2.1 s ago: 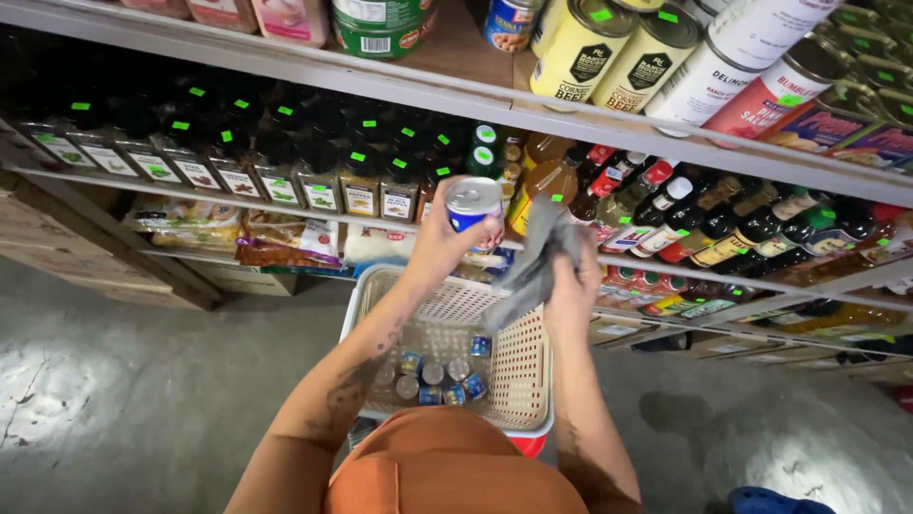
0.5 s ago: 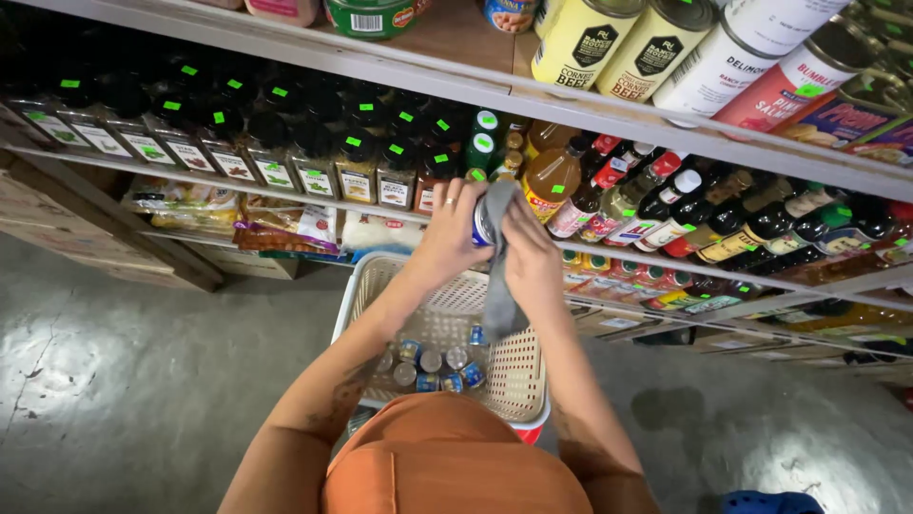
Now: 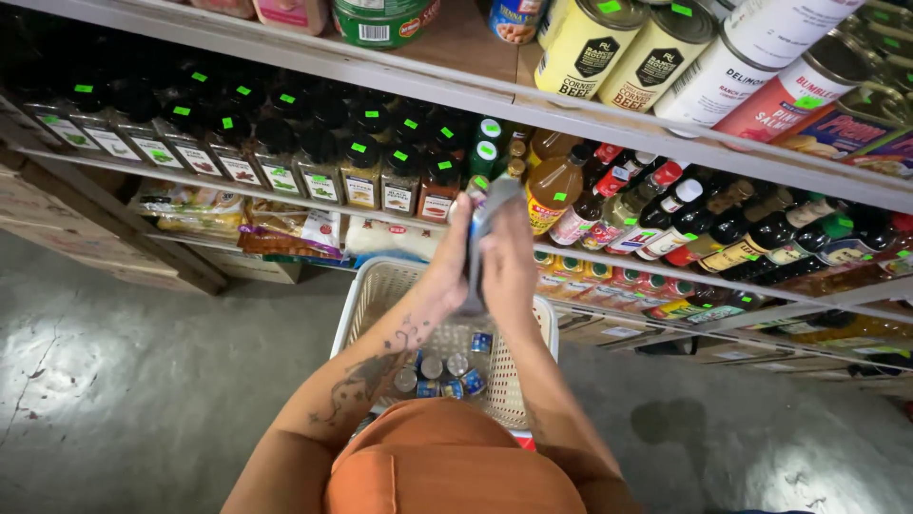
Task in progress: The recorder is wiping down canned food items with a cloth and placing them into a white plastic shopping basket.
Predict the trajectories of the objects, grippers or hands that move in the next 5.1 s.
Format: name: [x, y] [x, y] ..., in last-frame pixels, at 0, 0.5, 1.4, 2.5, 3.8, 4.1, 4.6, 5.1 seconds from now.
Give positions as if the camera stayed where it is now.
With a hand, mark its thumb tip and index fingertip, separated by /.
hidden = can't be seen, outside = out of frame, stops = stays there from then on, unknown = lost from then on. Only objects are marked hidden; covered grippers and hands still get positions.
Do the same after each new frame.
gray cloth: [482, 240] [516, 275] [486, 210] [495, 248] [484, 199] [506, 186] [508, 241] [537, 109]
small blue Vienna sausage can: [476, 221] [465, 213] [469, 213] [460, 207] hidden [497, 225] [512, 169] [542, 14]
left hand: [462, 200]/[493, 205] [491, 236]/[455, 186] [476, 231]/[465, 184] [480, 221]/[457, 189] [492, 260]/[490, 210] [503, 255]/[491, 195] [536, 220]/[509, 122] [546, 49]/outside
right hand: [491, 237]/[502, 205] [559, 223]/[559, 215] [494, 225]/[496, 208] [494, 258]/[494, 246] [498, 204]/[495, 196] [519, 202]/[500, 191] [499, 218]/[542, 175] [542, 76]/[585, 37]

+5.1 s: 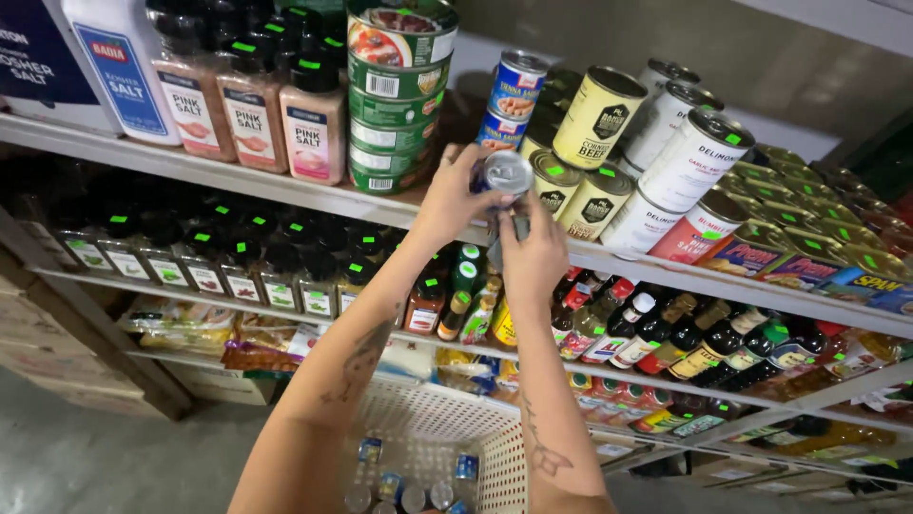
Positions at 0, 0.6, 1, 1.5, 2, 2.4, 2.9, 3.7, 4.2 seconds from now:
gray cloth: [504, 237] [492, 252] [493, 255] [493, 253] [500, 311] [474, 513] [459, 477] [479, 367] [459, 334]
small blue Vienna sausage can: hidden hidden hidden hidden hidden hidden hidden [454, 373] [448, 330]
left hand: [506, 198]/[490, 155] [486, 208]/[468, 176] [489, 204]/[470, 182] [484, 195]/[473, 179] unknown
right hand: [505, 215]/[532, 191] [500, 218]/[513, 191] [501, 219]/[512, 187] [499, 219]/[510, 186] [509, 300]/[508, 292] [461, 476]/[472, 471] [454, 494]/[458, 464] [489, 355]/[494, 345] [464, 347]/[465, 327]

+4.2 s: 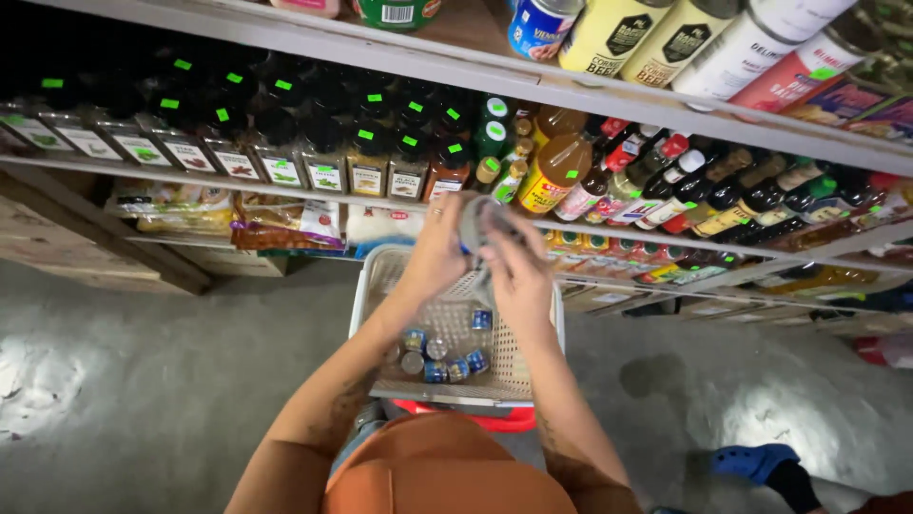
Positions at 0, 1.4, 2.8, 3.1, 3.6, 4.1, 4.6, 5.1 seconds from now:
gray cloth: [488, 236] [547, 209] [540, 198] [520, 181] [509, 227] [519, 219] [521, 235] [505, 232]
small blue Vienna sausage can: [472, 228] [539, 225] [517, 200] [504, 170] [499, 154] [493, 177] stops
left hand: [486, 251]/[476, 196] [535, 246]/[545, 183] [529, 226]/[522, 164] [479, 154]/[516, 153] [512, 170]/[487, 130] [502, 203]/[493, 138] [497, 210]/[487, 142] [498, 198]/[487, 137]
right hand: [494, 250]/[495, 227] [568, 177]/[562, 173] [567, 148]/[552, 148] [523, 185]/[545, 148] [526, 206]/[526, 186] [531, 209]/[509, 171] [527, 219]/[505, 175] [525, 225]/[505, 185]

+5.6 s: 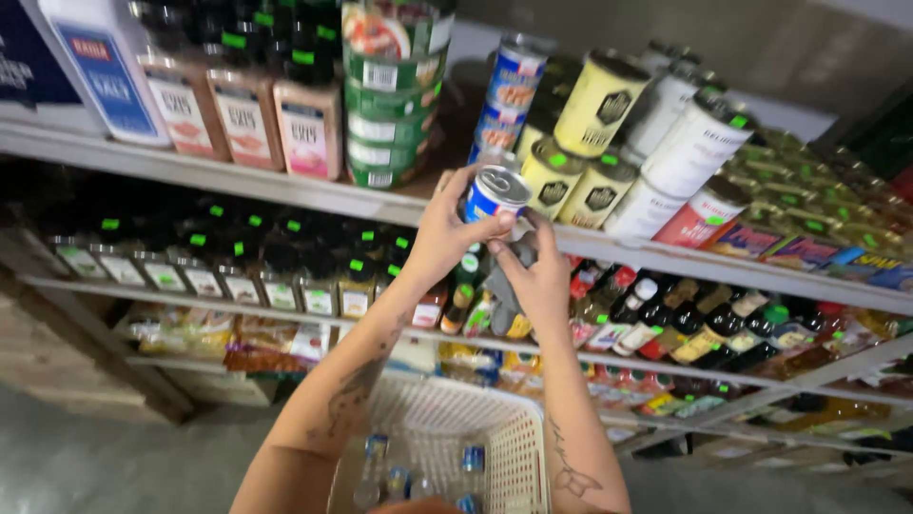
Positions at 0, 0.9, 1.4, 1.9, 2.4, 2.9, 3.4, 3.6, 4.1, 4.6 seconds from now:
gray cloth: [506, 280] [522, 253] [527, 275] [527, 275] [521, 270] [524, 274] [524, 277] [525, 277] [521, 275] [493, 303]
small blue Vienna sausage can: [495, 200] [512, 145] [505, 146] [501, 146] [500, 147] [501, 146] [502, 148] [504, 149] [503, 148] hidden
left hand: [506, 222]/[485, 170] [526, 172]/[491, 116] [515, 171]/[481, 140] [516, 184]/[481, 138] [510, 185]/[475, 139] [510, 180]/[474, 139] [507, 187]/[474, 141] [507, 188]/[475, 146] [506, 187]/[471, 140] [422, 331]/[426, 312]
right hand: [492, 245]/[521, 211] [515, 204]/[526, 180] [510, 217]/[513, 190] [506, 222]/[508, 201] [511, 214]/[525, 187] [507, 223]/[508, 196] [505, 224]/[506, 202] [504, 225]/[505, 201] [503, 226]/[507, 205] [506, 291]/[510, 279]

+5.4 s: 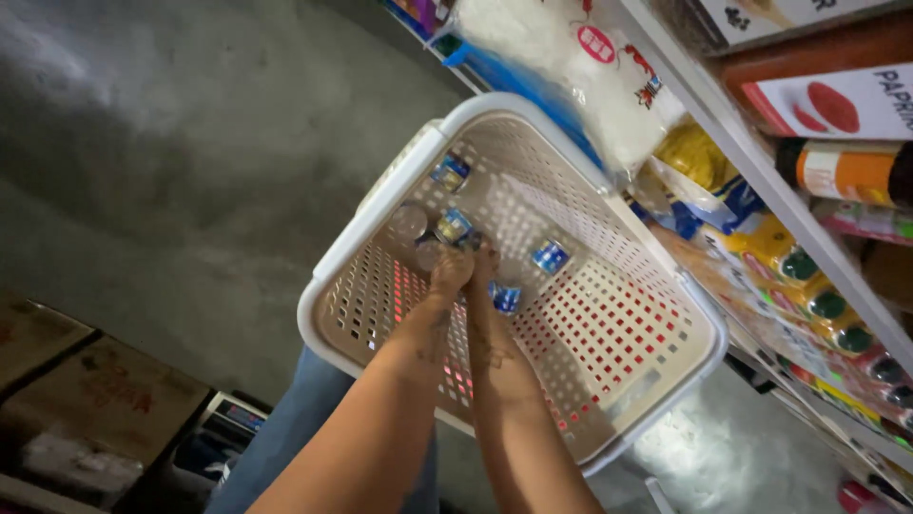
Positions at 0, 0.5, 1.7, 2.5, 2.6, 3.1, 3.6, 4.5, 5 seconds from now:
gray cloth: [609, 325] [517, 308] outside outside outside hidden outside outside [751, 465]
small blue Vienna sausage can: hidden [507, 278] outside outside outside outside outside outside outside
left hand: [467, 243]/[436, 240] [493, 304]/[524, 245] outside [848, 479]/outside [866, 468]/outside unknown
right hand: [469, 247]/[486, 237] [511, 292]/[535, 257] outside outside outside unknown

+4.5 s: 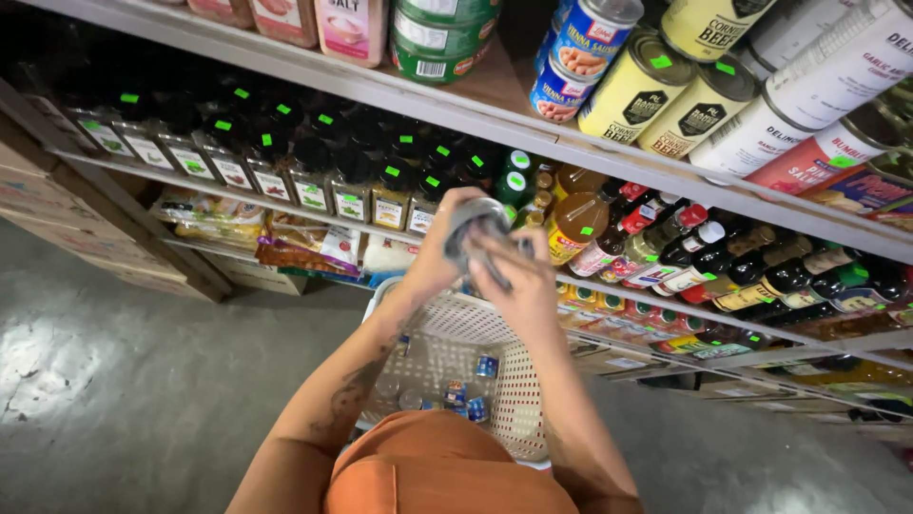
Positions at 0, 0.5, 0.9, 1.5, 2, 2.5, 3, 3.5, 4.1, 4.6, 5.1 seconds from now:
gray cloth: [478, 236] [496, 315] [499, 222] [497, 229] [475, 294] [505, 256] [592, 199] [633, 110] [595, 163] [589, 174] [585, 172]
small blue Vienna sausage can: [475, 231] [491, 223] [487, 228] [479, 235] [483, 221] [484, 222] [608, 94] outside outside outside outside
left hand: [494, 256]/[481, 198] [510, 253]/[487, 186] [491, 251]/[487, 199] [485, 258]/[480, 200] [504, 247]/[486, 195] [499, 243]/[483, 196] [607, 155]/[601, 17] outside outside [614, 74]/outside [607, 68]/outside
right hand: [486, 257]/[488, 242] [515, 250]/[508, 236] [495, 249]/[502, 226] [485, 250]/[491, 225] [527, 230]/[524, 207] [519, 231]/[522, 199] [577, 149]/[621, 110] outside [637, 81]/[635, 86] [592, 103]/[603, 97] [580, 105]/[590, 101]

